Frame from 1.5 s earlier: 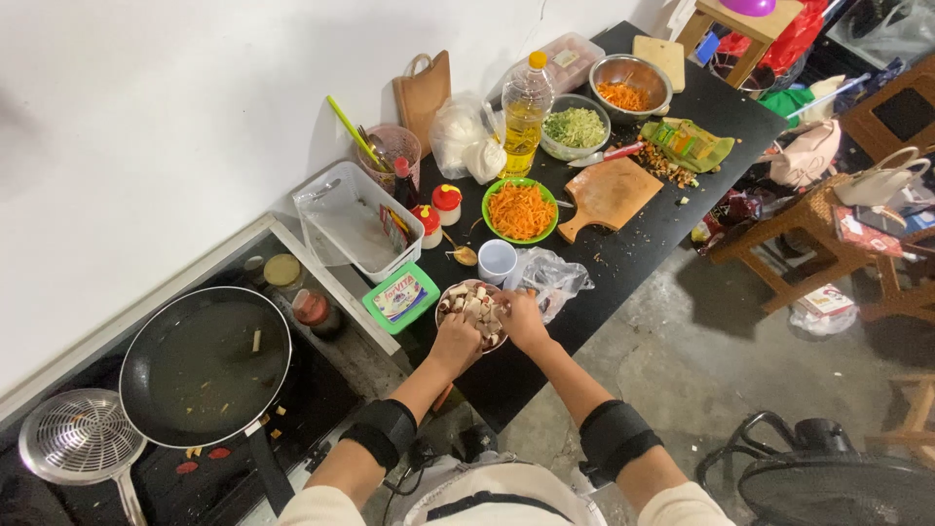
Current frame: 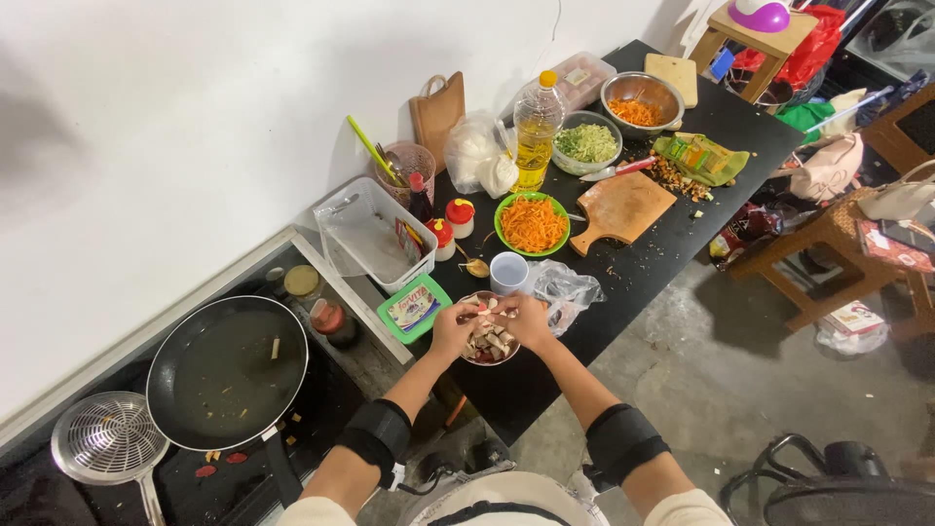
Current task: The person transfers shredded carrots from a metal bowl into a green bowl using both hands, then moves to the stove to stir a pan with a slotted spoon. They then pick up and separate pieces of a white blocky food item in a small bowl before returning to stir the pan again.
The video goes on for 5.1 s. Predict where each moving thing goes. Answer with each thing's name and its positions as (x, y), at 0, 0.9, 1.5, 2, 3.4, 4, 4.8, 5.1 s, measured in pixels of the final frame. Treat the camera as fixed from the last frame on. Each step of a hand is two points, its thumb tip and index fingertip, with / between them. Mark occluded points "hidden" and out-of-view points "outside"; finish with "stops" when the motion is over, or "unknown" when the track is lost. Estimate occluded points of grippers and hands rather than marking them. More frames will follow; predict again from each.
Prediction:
metal slotted skimmer with dark handle: (117, 447) (117, 447) (117, 447) (117, 447) (117, 447) (117, 447) (117, 447) (128, 469)
small white food piece: (486, 313) (486, 314) (488, 311) (471, 309) (422, 302) hidden hidden hidden
left hand: (483, 318)/(482, 312) (482, 317)/(483, 307) (482, 311)/(482, 307) (479, 312)/(475, 310) (413, 308)/(415, 302) (231, 481)/(247, 467) outside outside
right hand: (488, 319)/(492, 312) (490, 317)/(492, 311) (485, 319)/(491, 313) (488, 321)/(489, 311) (491, 330)/(473, 320) (470, 363)/(464, 363) (385, 470)/(378, 451) (381, 497)/(377, 477)

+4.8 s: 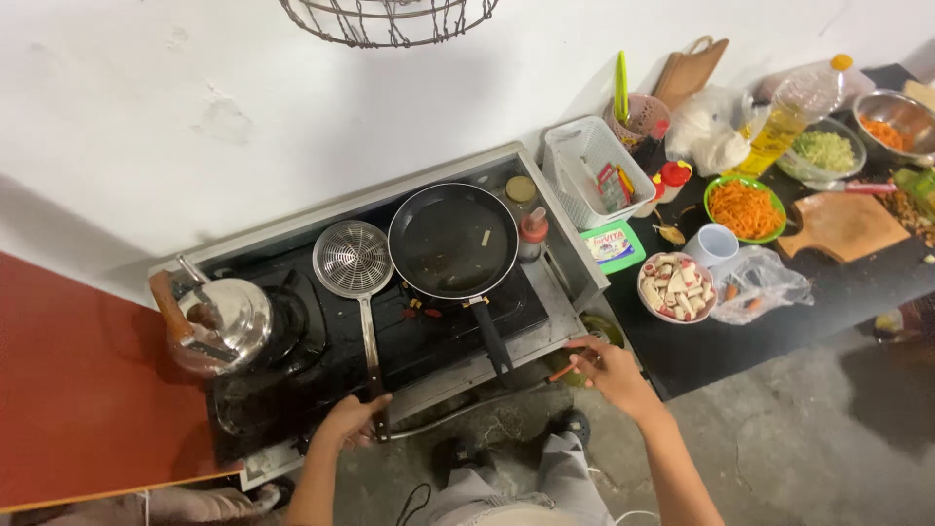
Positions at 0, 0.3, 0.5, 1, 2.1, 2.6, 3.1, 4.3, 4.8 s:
metal slotted skimmer with dark handle: (358, 282) (354, 283) (356, 280) (350, 280) (544, 211) (503, 239) (492, 233) (479, 233) (476, 221)
left hand: (389, 395)/(369, 430) (392, 411)/(390, 425) (384, 402)/(385, 417) (378, 400)/(378, 414) (518, 361)/(517, 381) (476, 359)/(480, 361) (504, 365)/(508, 365) (499, 370)/(492, 361) (484, 370)/(484, 361)
right hand: (575, 359)/(569, 343) (561, 380)/(556, 365) (562, 382)/(561, 368) (590, 366)/(588, 351) (507, 319)/(498, 328) (562, 320)/(576, 331) (543, 315)/(558, 324) (544, 311)/(555, 310) (535, 299)/(547, 298)

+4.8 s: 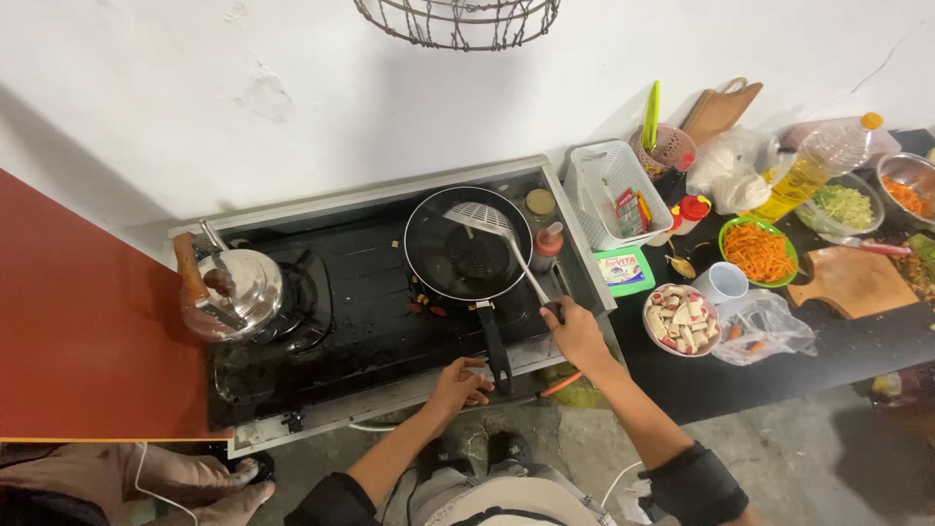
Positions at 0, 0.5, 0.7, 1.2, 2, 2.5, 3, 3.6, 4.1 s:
metal slotted skimmer with dark handle: (494, 226) (493, 213) (490, 212) (499, 216) (448, 223) (365, 250) stops
left hand: (482, 374)/(483, 365) (472, 365)/(473, 372) (478, 366)/(479, 377) (491, 388)/(493, 391) (491, 388)/(500, 395) (414, 385)/(412, 387) (391, 390)/(390, 396) (413, 436)/(414, 428) (583, 484)/(585, 471)
right hand: (542, 310)/(553, 311) (540, 308)/(548, 310) (538, 311)/(545, 311) (541, 315)/(542, 315) (471, 323)/(458, 337) (477, 358)/(462, 350) (556, 361)/(543, 352) (585, 405)/(577, 403) (730, 493)/(718, 476)

